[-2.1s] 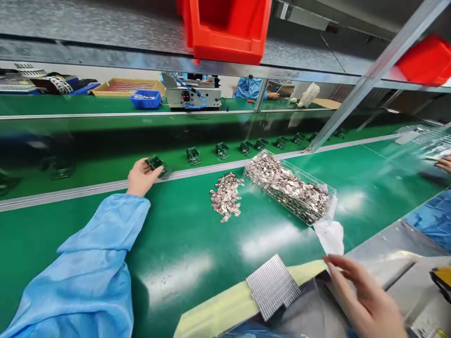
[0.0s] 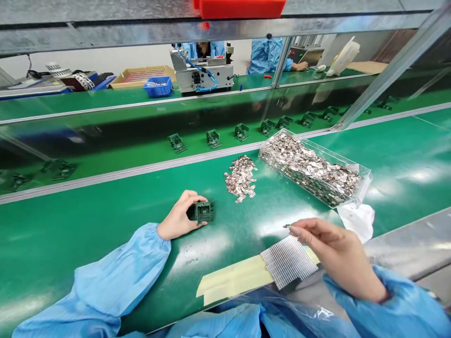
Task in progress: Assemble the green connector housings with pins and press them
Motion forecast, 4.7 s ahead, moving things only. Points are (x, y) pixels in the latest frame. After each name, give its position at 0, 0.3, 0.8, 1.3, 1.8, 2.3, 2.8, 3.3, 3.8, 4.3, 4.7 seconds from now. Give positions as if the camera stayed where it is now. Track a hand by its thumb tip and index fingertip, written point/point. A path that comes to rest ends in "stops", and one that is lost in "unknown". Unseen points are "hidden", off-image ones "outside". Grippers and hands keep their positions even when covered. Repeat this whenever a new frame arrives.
green connector housing: (203, 212) (260, 241) (275, 261) (276, 262) (275, 263) (276, 270) (296, 276) (298, 241) (299, 244) (309, 255) (312, 262)
small metal contact plate: (288, 225) (287, 254) hidden hidden hidden hidden hidden hidden hidden hidden hidden
left hand: (207, 222)/(207, 200) (264, 256)/(260, 230) (283, 278)/(279, 246) (283, 278)/(280, 247) (280, 267)/(279, 249) (282, 276)/(285, 257) (312, 286)/(310, 263) (312, 257)/(303, 233) (314, 256)/(304, 233) (308, 262)/(313, 244) (310, 267)/(317, 252)
right hand: (292, 228)/(290, 228) (297, 261)/(293, 266) (289, 269)/(288, 276) (291, 269)/(289, 275) (289, 267)/(288, 270) (288, 277)/(297, 281) (335, 301)/(329, 297) (301, 277)/(290, 289) (300, 288)/(298, 293) (321, 265)/(319, 265) (320, 264)/(323, 274)

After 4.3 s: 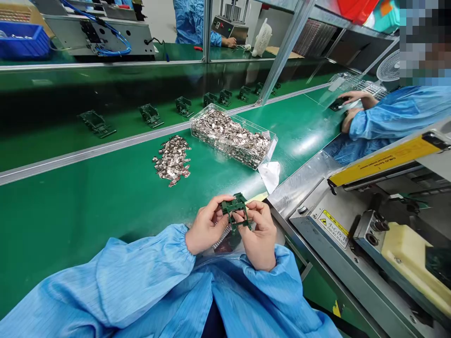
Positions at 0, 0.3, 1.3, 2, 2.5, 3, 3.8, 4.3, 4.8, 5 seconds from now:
green connector housing: (439, 265) (439, 265) outside (305, 239) (307, 233) (179, 173) (65, 129) stops
green connector housing: (236, 210) (239, 215) outside (445, 271) (445, 271) hidden hidden hidden hidden hidden
green connector housing: hidden hidden hidden hidden hidden hidden outside outside (116, 203) (124, 203)
small metal contact plate: hidden hidden hidden hidden hidden hidden hidden (198, 146) (208, 198) (210, 222)
left hand: (230, 215)/(234, 200) (232, 219)/(236, 205) outside (308, 254)/(312, 228) (311, 246)/(320, 226) (171, 189)/(177, 162) outside outside (114, 226)/(87, 180) (126, 228)/(127, 182)
right hand: (238, 214)/(236, 215) (237, 214)/(241, 221) outside outside unknown

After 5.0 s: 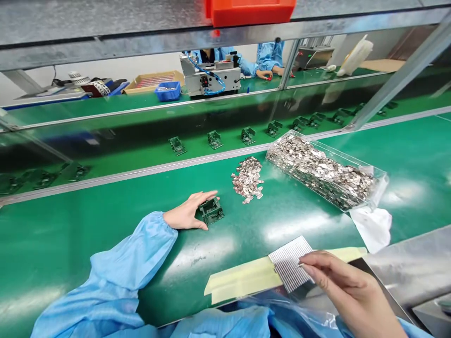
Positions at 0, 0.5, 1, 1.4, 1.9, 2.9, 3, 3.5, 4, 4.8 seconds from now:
green connector housing: (211, 209) (262, 238) (273, 249) (274, 254) (271, 256) (279, 272) (284, 276) (308, 237) stops
left hand: (210, 231)/(215, 193) (272, 256)/(262, 223) (280, 264)/(276, 235) (272, 256)/(274, 238) (271, 256)/(272, 240) (294, 282)/(290, 258) (302, 288)/(298, 263) (326, 254)/(319, 233) (326, 251)/(315, 229) (325, 247)/(312, 226)
right hand: (305, 266)/(301, 265) (303, 268)/(301, 275) (282, 257)/(279, 261) (282, 256)/(281, 261) (280, 259)/(284, 264) (294, 282)/(300, 290) (302, 288)/(308, 296) (317, 284)/(306, 292) (310, 283)/(295, 293) (316, 291)/(309, 297)

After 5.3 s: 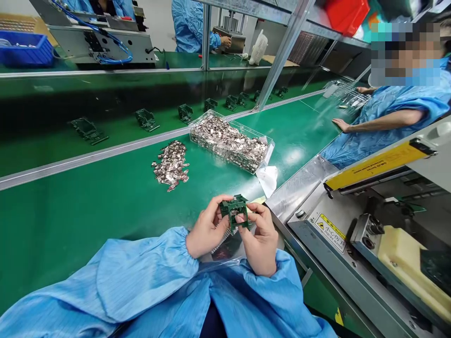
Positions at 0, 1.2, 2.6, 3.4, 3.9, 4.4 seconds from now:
green connector housing: (435, 268) (435, 268) (288, 241) (228, 187) (45, 138) (61, 138)
green connector housing: (235, 212) (237, 234) (415, 263) hidden hidden hidden
left hand: (232, 218)/(232, 199) (244, 241)/(249, 221) (300, 256)/(308, 234) (220, 204)/(228, 176) (47, 139)/(10, 127) outside
right hand: (239, 218)/(238, 217) (253, 265)/(271, 219) outside unknown

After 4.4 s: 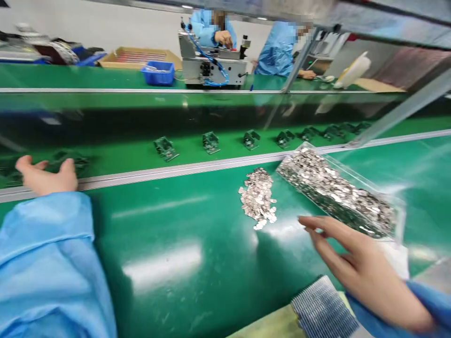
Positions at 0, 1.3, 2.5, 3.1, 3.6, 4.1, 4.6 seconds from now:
green connector housing: (48, 167) (214, 231) (327, 319) (321, 319) (332, 335) (327, 280) (325, 278)
left hand: (82, 162)/(33, 158) (221, 247)/(218, 217) outside/(345, 312) outside/(340, 313) outside/(367, 330) (374, 320)/(353, 286) (367, 315)/(350, 282)

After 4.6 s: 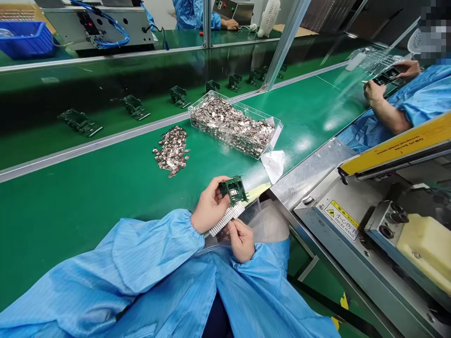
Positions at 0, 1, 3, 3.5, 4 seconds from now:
green connector housing: hidden hidden (317, 234) (315, 216) (69, 139)
green connector housing: (233, 191) (242, 202) outside hidden hidden
left hand: (235, 194)/(230, 181) (234, 204)/(238, 191) (309, 245)/(321, 222) (320, 227)/(322, 205) (82, 138)/(65, 132)
right hand: (229, 222)/(224, 234) (239, 200)/(240, 206) outside unknown

